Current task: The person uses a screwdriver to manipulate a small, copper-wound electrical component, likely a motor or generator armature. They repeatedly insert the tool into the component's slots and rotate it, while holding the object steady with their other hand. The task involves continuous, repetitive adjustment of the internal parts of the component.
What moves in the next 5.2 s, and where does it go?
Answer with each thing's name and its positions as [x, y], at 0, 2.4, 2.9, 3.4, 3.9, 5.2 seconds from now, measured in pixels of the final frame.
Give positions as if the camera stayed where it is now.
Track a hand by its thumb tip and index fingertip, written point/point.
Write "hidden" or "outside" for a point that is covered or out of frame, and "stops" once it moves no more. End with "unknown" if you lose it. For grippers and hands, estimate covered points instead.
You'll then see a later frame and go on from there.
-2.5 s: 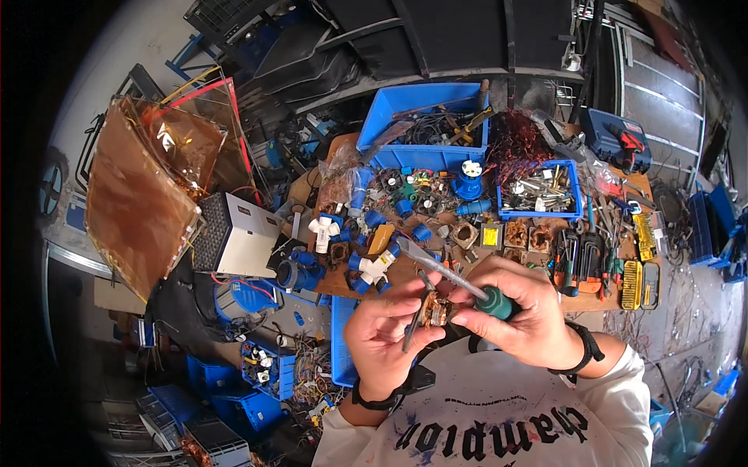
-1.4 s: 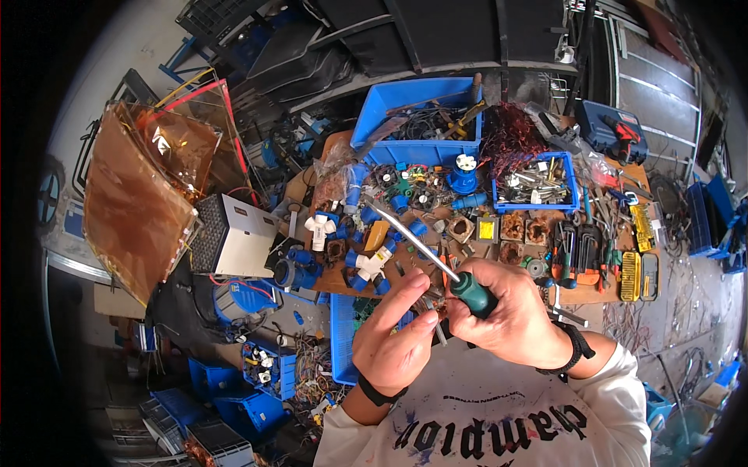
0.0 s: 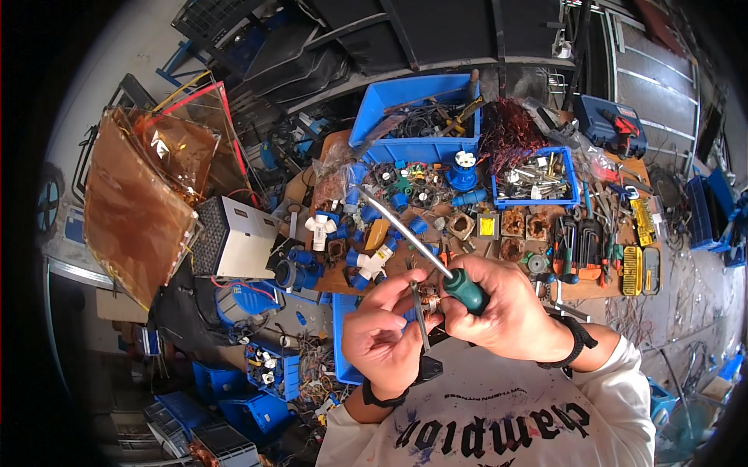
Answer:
green-handled flathead screwdriver: [435, 262] [478, 307] [465, 289] [462, 280] [512, 288] [515, 287]
small copper-wound motor armature with metal bracket: [425, 306] [370, 285] [371, 276] [401, 257] [464, 247] [458, 249]
left hand: [430, 319]/[396, 316] [361, 277]/[373, 275] [364, 268]/[376, 268] [394, 245]/[409, 245] [453, 230]/[467, 233] [438, 233]/[463, 234]
right hand: [448, 308]/[453, 304] [473, 321]/[476, 324] [459, 306]/[464, 309] [460, 299]/[464, 297] [522, 307]/[519, 305] [522, 313]/[520, 294]

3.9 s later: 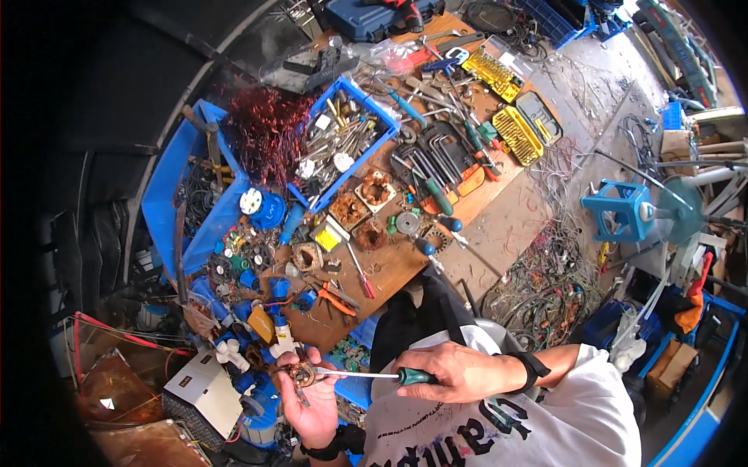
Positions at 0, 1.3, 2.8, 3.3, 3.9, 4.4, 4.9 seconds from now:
green-handled flathead screwdriver: [380, 376] [374, 405] outside outside outside outside outside
small copper-wound motor armature with metal bracket: [303, 375] [293, 418] outside outside outside outside outside
left hand: [278, 374]/[292, 357] [265, 427]/[283, 397] outside outside outside outside outside
right hand: [405, 396]/[403, 379] [402, 430]/[388, 397] outside outside outside outside outside

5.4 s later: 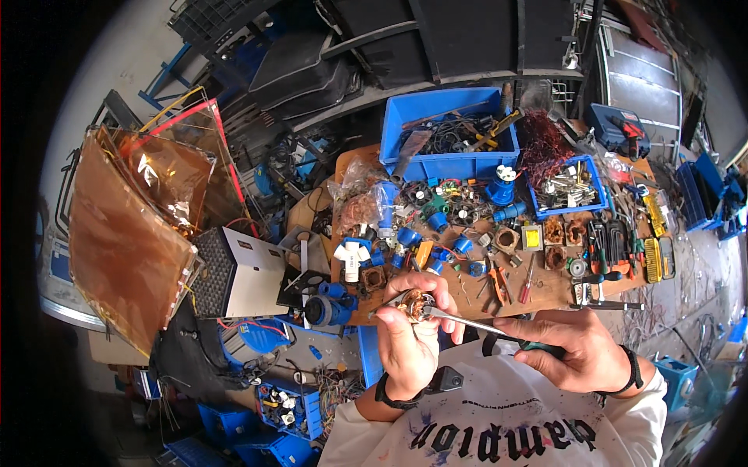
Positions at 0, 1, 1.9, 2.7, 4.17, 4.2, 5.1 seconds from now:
green-handled flathead screwdriver: [497, 332] [501, 326] [510, 334] [486, 320] [489, 337] [489, 337] [483, 334]
left hand: [372, 317]/[428, 282] [387, 315]/[433, 279] [428, 325]/[443, 300] [383, 318]/[425, 281] [375, 334]/[423, 282] [377, 337]/[423, 282] [394, 341]/[432, 289]
right hand: [522, 360]/[502, 322] [529, 355]/[507, 320] [540, 364]/[515, 328] [503, 348]/[487, 314] [505, 363]/[491, 331] [506, 363]/[492, 331] [497, 355]/[484, 328]

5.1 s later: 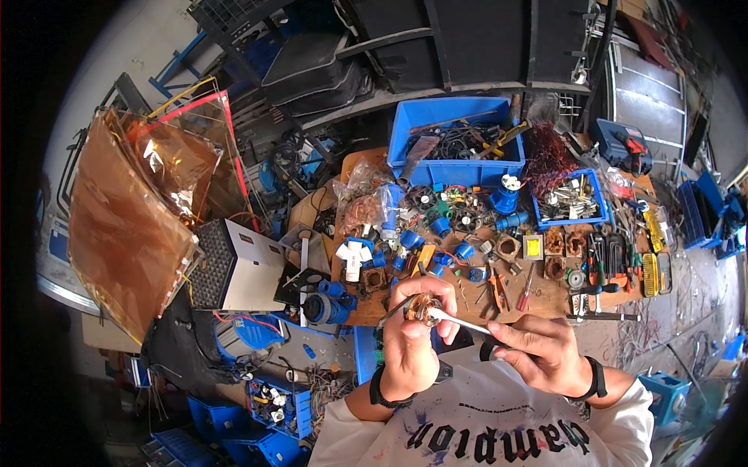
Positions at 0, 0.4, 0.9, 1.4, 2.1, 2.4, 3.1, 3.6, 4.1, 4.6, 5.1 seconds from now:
green-handled flathead screwdriver: [487, 332] [488, 338] [501, 326] [500, 341] [492, 343] [486, 340] [501, 332] [497, 337] [492, 340] stops
small copper-wound motor armature with metal bracket: [422, 309] [416, 306] [430, 292] [423, 300] [412, 302] [408, 301] [403, 290] [410, 290] [409, 292] stops
left hand: [406, 331]/[442, 284] [400, 327]/[434, 282] [418, 307]/[436, 248] [404, 306]/[433, 251] [402, 316]/[413, 253] [400, 317]/[400, 253] [384, 303]/[406, 242] [392, 300]/[419, 242] [391, 304]/[414, 245] [391, 307]/[412, 247] [397, 320]/[409, 256]
right hand: [500, 353]/[490, 325] [510, 361]/[485, 330] [523, 348]/[498, 321] [522, 367]/[500, 336] [512, 370]/[493, 335] [508, 370]/[489, 333] [516, 358]/[502, 322] [516, 369]/[505, 335] [514, 366]/[493, 342] [517, 361]/[492, 345] [517, 369]/[493, 346]

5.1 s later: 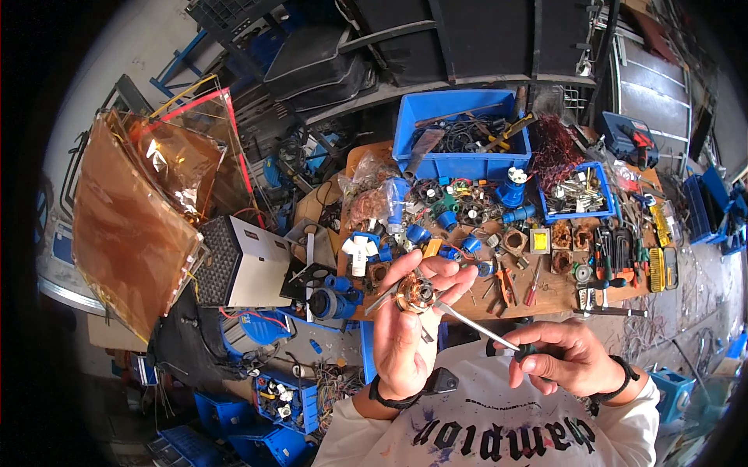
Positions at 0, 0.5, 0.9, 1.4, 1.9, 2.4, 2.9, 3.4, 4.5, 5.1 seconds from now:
green-handled flathead screwdriver: [503, 341] [501, 339] [502, 335] [503, 336] [509, 341] [536, 320] [506, 285] [504, 269] [515, 281] [494, 353]
small copper-wound motor armature with metal bracket: [416, 294] [416, 295] [414, 290] [415, 290] [424, 306] [442, 326] [469, 325] [470, 313] [472, 319] [472, 320]
left hand: [405, 317]/[417, 251] [411, 319]/[418, 259] [406, 315]/[416, 253] [397, 309]/[415, 243] [395, 316]/[432, 262] [429, 346]/[426, 272] [469, 344]/[448, 277] [470, 332]/[449, 268] [461, 335]/[475, 285] [465, 334]/[477, 294]
right hand: [525, 366]/[502, 342] [522, 364]/[503, 340] [527, 349]/[499, 340] [528, 353]/[500, 340] [532, 367]/[510, 341] [525, 365]/[527, 340] [494, 335]/[503, 305] [494, 313]/[499, 288] [489, 320]/[508, 296] [484, 321]/[506, 312]

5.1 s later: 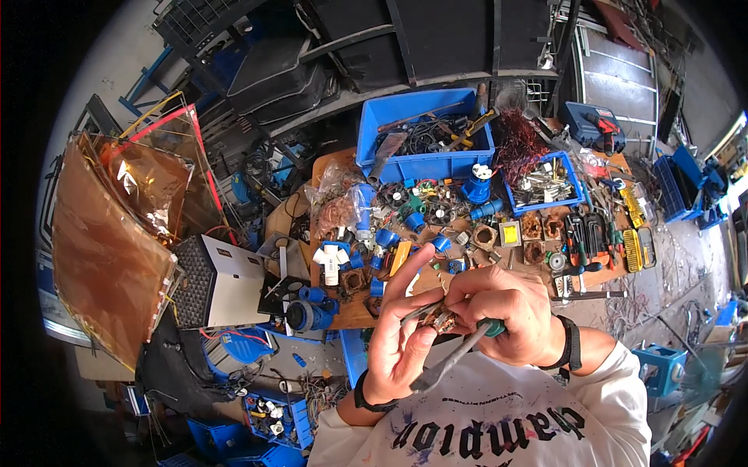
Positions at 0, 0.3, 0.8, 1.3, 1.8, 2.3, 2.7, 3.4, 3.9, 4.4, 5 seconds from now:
green-handled flathead screwdriver: [465, 348] [463, 354] [461, 358] [486, 277] [474, 274] [467, 305] [476, 309] [516, 308] [525, 312] [536, 307] [529, 278]
small copper-wound motor armature with metal bracket: [438, 318] [439, 318] [445, 317] [441, 300] [448, 295] [435, 304] [437, 301] [444, 301] [445, 307] [446, 310] [433, 308]
left hand: [433, 332]/[440, 291] [427, 327]/[445, 287] [418, 309]/[450, 291] [426, 313]/[437, 266] [444, 315]/[437, 267] [452, 324]/[426, 275] [450, 318]/[428, 268] [459, 321]/[431, 270] [458, 320]/[436, 273] [459, 336]/[430, 279] [445, 331]/[416, 283]
right hand: [453, 318]/[471, 306] [468, 317]/[468, 307] [465, 330]/[474, 312] [463, 312]/[479, 296] [458, 300]/[473, 289] [450, 310]/[462, 301] [453, 313]/[471, 306] [462, 318]/[488, 309] [464, 328]/[490, 319] [468, 331]/[499, 318] [477, 329]/[501, 310]

